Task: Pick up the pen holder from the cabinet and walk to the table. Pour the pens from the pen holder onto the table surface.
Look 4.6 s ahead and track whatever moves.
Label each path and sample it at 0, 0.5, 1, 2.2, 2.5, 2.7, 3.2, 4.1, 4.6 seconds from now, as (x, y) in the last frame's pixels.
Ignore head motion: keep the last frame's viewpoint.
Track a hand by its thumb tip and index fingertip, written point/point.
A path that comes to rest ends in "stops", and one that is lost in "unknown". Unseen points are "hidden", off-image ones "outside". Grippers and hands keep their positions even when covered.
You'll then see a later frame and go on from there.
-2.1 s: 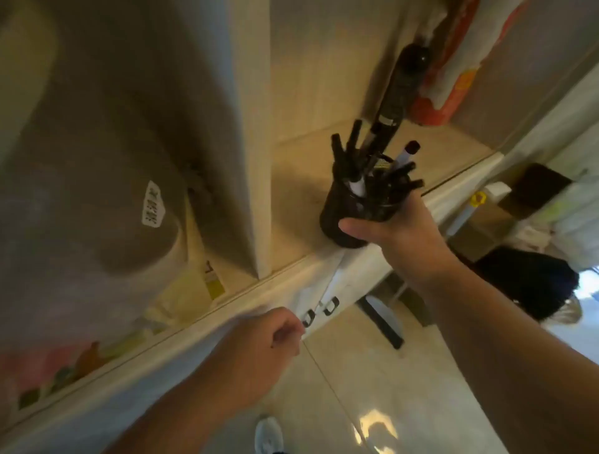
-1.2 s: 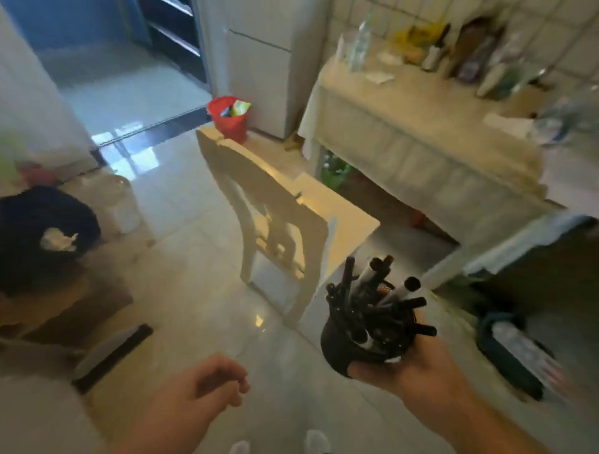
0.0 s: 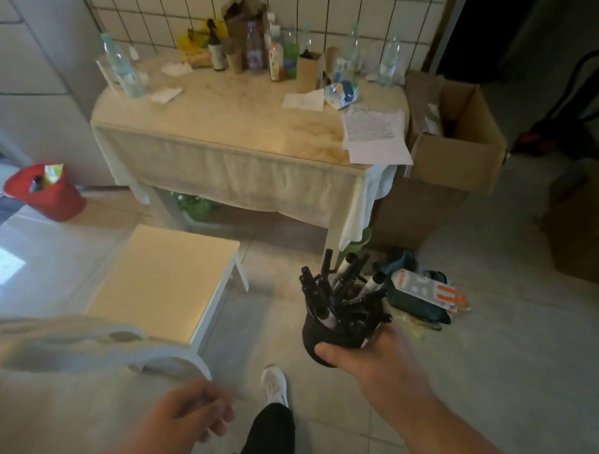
black mesh pen holder: (337, 331) (300, 145) (307, 78) (234, 55) (228, 61) (224, 63) (225, 62) (248, 66) (251, 62)
white marker with black cap: hidden hidden hidden hidden hidden hidden (224, 99) (226, 115) (226, 115)
bunch of black and white pens: (344, 290) (323, 173) (316, 116) (243, 91) (236, 95) (231, 98) (224, 97) (233, 97) (233, 97)
left hand: (220, 408)/(228, 417) (245, 224)/(246, 228) (259, 147)/(260, 149) (210, 103)/(212, 101) (208, 104)/(211, 103) (204, 95)/(208, 102) (206, 99)/(209, 103) (216, 107)/(219, 103) (220, 111)/(222, 108)
right hand: (320, 355)/(337, 305) (295, 194)/(314, 172) (302, 127)/(313, 111) (240, 90)/(248, 79) (238, 91)/(242, 81) (236, 91)/(239, 83) (237, 89)/(239, 76) (261, 94)/(263, 79) (253, 92)/(271, 85)

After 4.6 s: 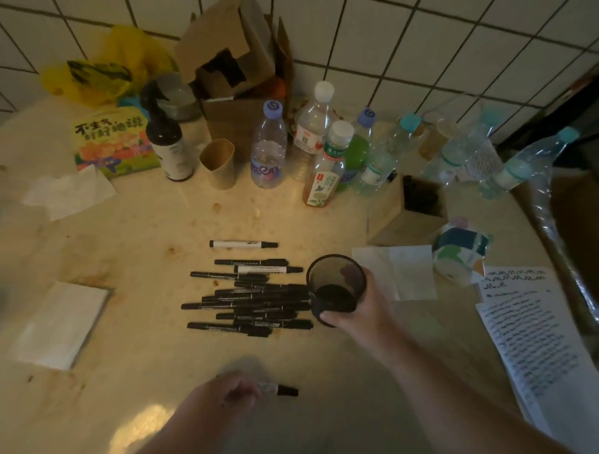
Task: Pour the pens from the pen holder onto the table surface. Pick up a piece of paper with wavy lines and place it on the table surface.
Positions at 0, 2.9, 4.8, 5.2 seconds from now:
paper sheet with wavy lines: (543, 365) (477, 344) (211, 339) outside
left hand: (254, 399)/(263, 403) outside (152, 320)/(163, 319) outside/(168, 448)
right hand: (321, 318)/(344, 270) (565, 429)/(571, 430) (259, 297)/(268, 256) outside

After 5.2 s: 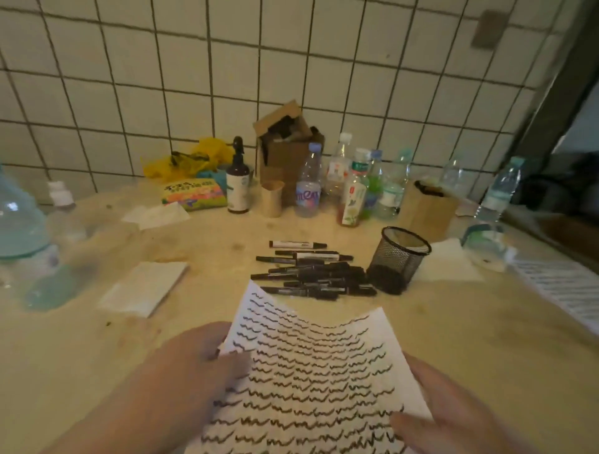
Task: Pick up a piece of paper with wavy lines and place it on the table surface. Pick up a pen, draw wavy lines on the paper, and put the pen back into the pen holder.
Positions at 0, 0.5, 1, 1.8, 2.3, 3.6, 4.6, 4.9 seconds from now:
paper sheet with wavy lines: (314, 393) (334, 437) (328, 363) (318, 364) stops
white marker with black cap: (335, 322) (335, 322) (335, 322) (341, 300) (338, 306) (316, 324) (340, 307) (339, 299)
left hand: (262, 361)/(264, 352) (262, 347)/(268, 328) (277, 294)/(281, 280) (273, 288)/(268, 271) (279, 280)/(280, 265) (295, 313)/(280, 321) (295, 312)/(288, 315) (292, 313)/(294, 307)
right hand: (375, 429)/(370, 351) (404, 402)/(396, 382) (366, 308)/(362, 282) (320, 303)/(317, 311) (330, 302)/(319, 308) (296, 330)/(291, 339) (316, 310)/(312, 315) (331, 291)/(319, 296)

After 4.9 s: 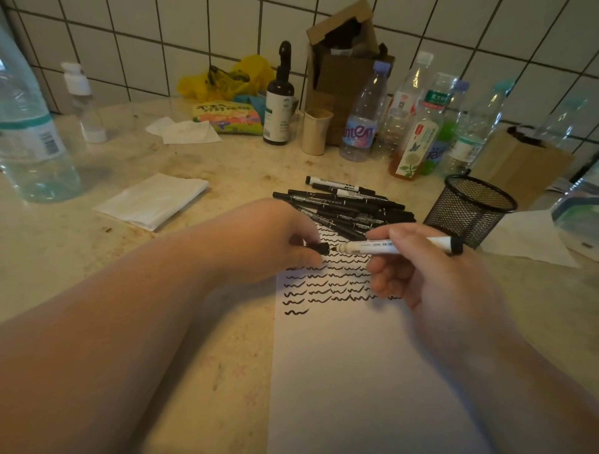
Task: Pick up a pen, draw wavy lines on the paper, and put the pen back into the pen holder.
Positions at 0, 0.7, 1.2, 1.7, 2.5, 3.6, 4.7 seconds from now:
white marker with black cap: (395, 247) (383, 245) (527, 179) (498, 205) stops
black pen: (332, 226) (332, 226) (332, 226) (325, 218) (392, 248) (377, 276) (413, 242)
left hand: (325, 256)/(327, 251) (336, 257)/(337, 264) (327, 249)/(333, 229) (323, 242)/(327, 231) (353, 241)/(340, 251) (325, 252)/(316, 259) (326, 251)/(329, 242)
right hand: (387, 233)/(367, 238) (383, 231)/(369, 243) (522, 161)/(497, 186) (349, 223)/(346, 210) (354, 246)/(336, 249) (343, 272)/(344, 287) (400, 221)/(385, 234)

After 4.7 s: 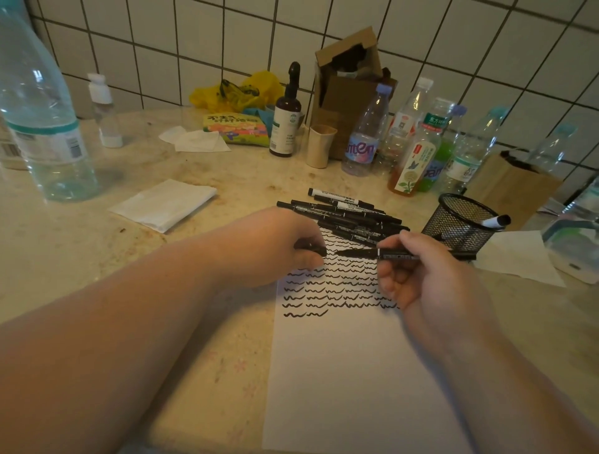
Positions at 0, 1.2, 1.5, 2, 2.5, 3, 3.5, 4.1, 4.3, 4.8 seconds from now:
black pen: (404, 254) (402, 242) (540, 211) (488, 224) stops
black pen: hidden hidden (376, 242) (376, 242) (365, 261) (410, 250) (442, 271) (392, 283) (394, 282) (423, 259)
left hand: (325, 259)/(328, 251) (358, 255)/(362, 260) (350, 260)/(352, 232) (342, 262)/(343, 253) (338, 264)/(337, 263) (353, 270)/(360, 264) (332, 278)/(319, 302) (332, 264)/(317, 270) (332, 264)/(318, 270) (333, 263)/(332, 261)
right hand: (395, 235)/(380, 245) (407, 226)/(381, 237) (536, 201)/(521, 193) (416, 227)/(416, 203) (379, 271)/(378, 269) (367, 250)/(364, 254) (408, 265)/(404, 276) (365, 274)/(358, 288) (367, 274)/(360, 290) (400, 245)/(395, 258)

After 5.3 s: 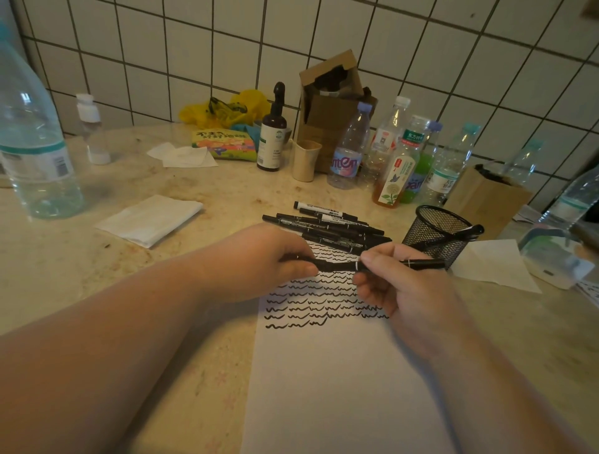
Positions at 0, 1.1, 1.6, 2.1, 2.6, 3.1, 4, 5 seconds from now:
black pen: (374, 265) (465, 226) (456, 217) (455, 235) stops
black pen: (337, 243) (337, 243) (337, 243) (337, 242) (371, 257) (387, 282) (390, 298) (403, 274)
left hand: (318, 268)/(320, 265) (320, 217)/(319, 200) (317, 253)/(322, 255) (310, 271)/(312, 274) (312, 274)/(311, 276) (336, 285)/(341, 285) (309, 270)/(304, 278) (317, 276)/(326, 272)
right hand: (360, 254)/(356, 259) (453, 220)/(440, 208) (454, 228)/(498, 198) (361, 254)/(355, 237) (365, 265)/(370, 279) (368, 264)/(348, 272) (356, 298)/(355, 309) (391, 259)/(371, 266)

